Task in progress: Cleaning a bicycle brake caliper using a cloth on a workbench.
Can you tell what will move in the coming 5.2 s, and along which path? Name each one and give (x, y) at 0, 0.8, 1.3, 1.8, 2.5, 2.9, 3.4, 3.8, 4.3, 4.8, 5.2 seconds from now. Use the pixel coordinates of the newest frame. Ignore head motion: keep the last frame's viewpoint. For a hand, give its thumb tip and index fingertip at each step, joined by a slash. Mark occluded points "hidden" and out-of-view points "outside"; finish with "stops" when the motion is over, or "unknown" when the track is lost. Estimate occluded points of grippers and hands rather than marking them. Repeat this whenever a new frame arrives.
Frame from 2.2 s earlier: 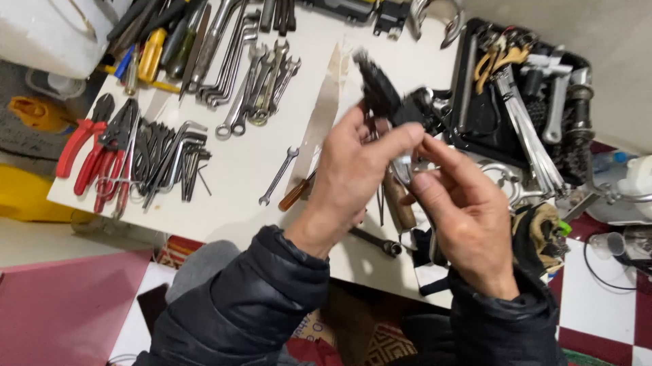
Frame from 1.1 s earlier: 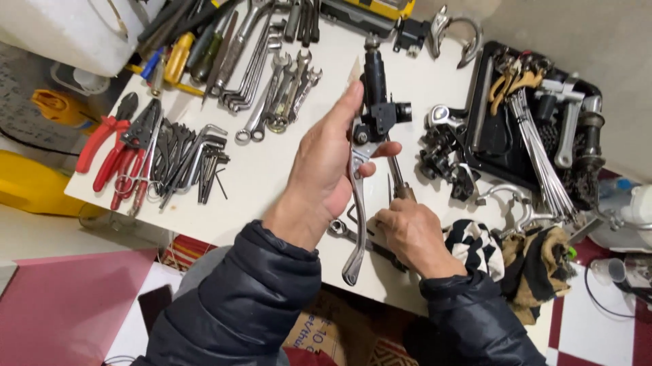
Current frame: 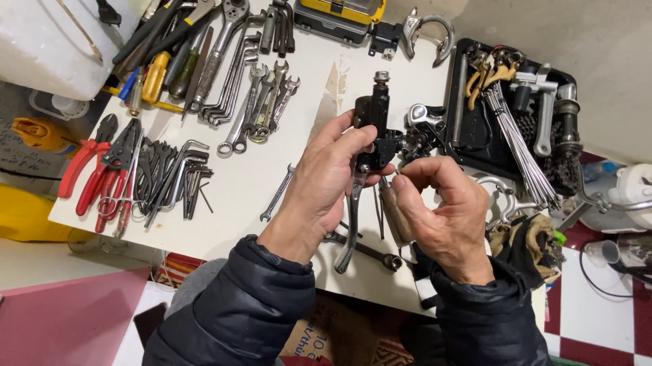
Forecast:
black brake master cylinder with silver lever: (371, 147) (389, 146) (392, 148) (392, 147) (387, 145) (369, 139) (352, 128) (318, 101) (282, 84) (277, 76) (275, 66)
long screwdriver with wooden handle: (390, 198) (390, 198) (390, 198) (390, 198) (390, 198) (390, 198) (384, 192) (395, 175) (400, 176) (392, 185) (391, 186)
left hand: (372, 128)/(377, 115) (397, 144)/(377, 113) (402, 146)/(386, 116) (402, 146)/(384, 115) (400, 140)/(386, 117) (378, 129)/(362, 105) (353, 103)/(356, 92) (311, 66)/(319, 69) (270, 45)/(280, 39) (270, 49)/(268, 31) (276, 52)/(259, 29)
right hand: (400, 177)/(406, 179) (400, 181)/(408, 186) (403, 182)/(412, 185) (405, 177)/(409, 181) (407, 176)/(408, 178) (405, 178)/(409, 177) (387, 220)/(399, 192) (408, 189)/(406, 196) (429, 220)/(437, 178) (426, 222)/(432, 188) (424, 220)/(434, 184)

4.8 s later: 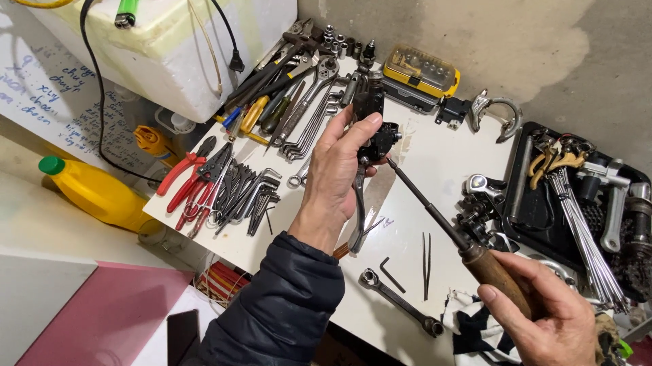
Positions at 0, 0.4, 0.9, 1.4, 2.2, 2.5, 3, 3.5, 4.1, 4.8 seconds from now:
black brake master cylinder with silver lever: (373, 137) (374, 130) (380, 126) (384, 126) (389, 129) stops
left hand: (376, 118)/(371, 102) (384, 122)/(364, 99) (397, 133)/(374, 102) (400, 137)/(380, 103) (405, 142)/(388, 110) stops
right hand: (483, 291)/(493, 258) (482, 288)/(496, 255) (503, 282)/(498, 264) (495, 285)/(497, 264) (496, 290)/(496, 255) (502, 288)/(487, 277) (495, 286)/(475, 294) (505, 278)/(483, 281) (482, 302)/(494, 283) (500, 283)/(480, 271)

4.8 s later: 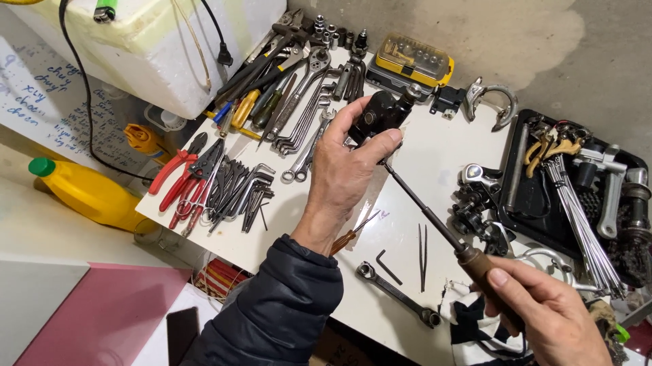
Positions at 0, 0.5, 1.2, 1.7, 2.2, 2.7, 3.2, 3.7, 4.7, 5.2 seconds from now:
right hand: (495, 274)/(475, 261) (489, 282)/(485, 264) (491, 275)/(477, 284) (490, 277)/(472, 263) (489, 278)/(479, 258) (490, 277)/(474, 256) (483, 280)/(478, 272) (486, 284)/(477, 266) (470, 292)/(483, 261) (473, 285)/(474, 262)

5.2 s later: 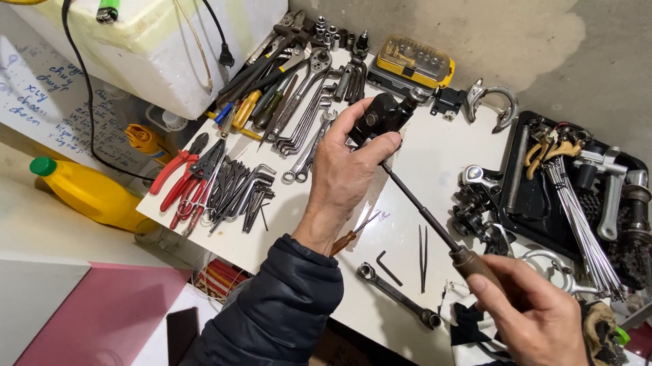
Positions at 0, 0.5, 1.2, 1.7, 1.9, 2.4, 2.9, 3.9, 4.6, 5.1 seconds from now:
black brake master cylinder with silver lever: (382, 123) (384, 120) (381, 118) (383, 120) (384, 121) (355, 113) (381, 142) (410, 158) (387, 167) (387, 169)
long screwdriver with wooden handle: (454, 249) (449, 257) (439, 260) (439, 258) (442, 260) (477, 244) (457, 244) (438, 222) stops
left hand: (395, 136)/(380, 102) (393, 132)/(377, 97) (388, 132)/(377, 92) (391, 135)/(380, 96) (392, 136)/(383, 99) (361, 117)/(346, 94) (369, 116)/(379, 119) (402, 130)/(416, 139) (354, 109)/(386, 128) (358, 110)/(387, 130)
right hand: (474, 284)/(475, 261) (479, 273)/(463, 274) (460, 277)/(427, 276) (454, 291)/(445, 265) (458, 293)/(449, 268) (492, 278)/(474, 263) (455, 262)/(467, 260) (419, 238)/(411, 218) (417, 242)/(407, 225) (422, 241)/(411, 230)

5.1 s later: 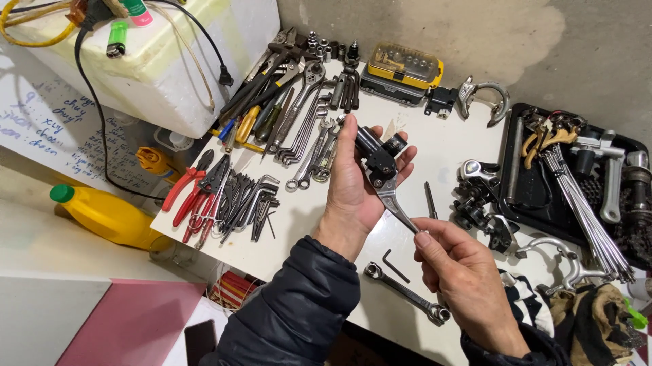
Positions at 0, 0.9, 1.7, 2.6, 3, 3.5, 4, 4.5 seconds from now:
black brake master cylinder with silver lever: (380, 169) (379, 168) (379, 170) (380, 168) (382, 168) (390, 167) stops
left hand: (348, 116)/(377, 133) (340, 119)/(374, 132) (343, 121)/(375, 133) (343, 121)/(375, 134) (344, 120)/(379, 133) (355, 124)/(404, 143) (353, 122)/(401, 141) (356, 128)/(405, 139)
right hand: (419, 235)/(408, 226) (418, 236)/(406, 225) (419, 237)/(407, 226) (420, 237)/(408, 227) (422, 237)/(410, 227) (427, 239)/(427, 221) (419, 244)/(417, 225) (425, 240)/(421, 224)

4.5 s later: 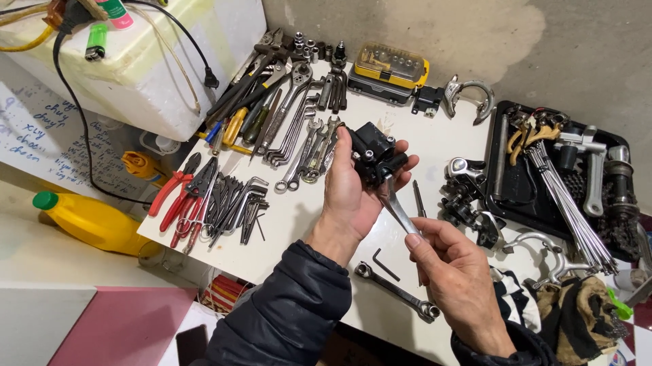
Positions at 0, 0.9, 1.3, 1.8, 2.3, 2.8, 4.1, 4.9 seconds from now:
black brake master cylinder with silver lever: (378, 166) (380, 166) (386, 166) (395, 167) (383, 165) (380, 166) (386, 166) (386, 168)
left hand: (340, 128)/(389, 138) (345, 128)/(393, 140) (358, 123)/(394, 144) (377, 125)/(405, 136) (337, 126)/(399, 136) (331, 132)/(386, 134) (362, 125)/(389, 133) (355, 128)/(389, 137)

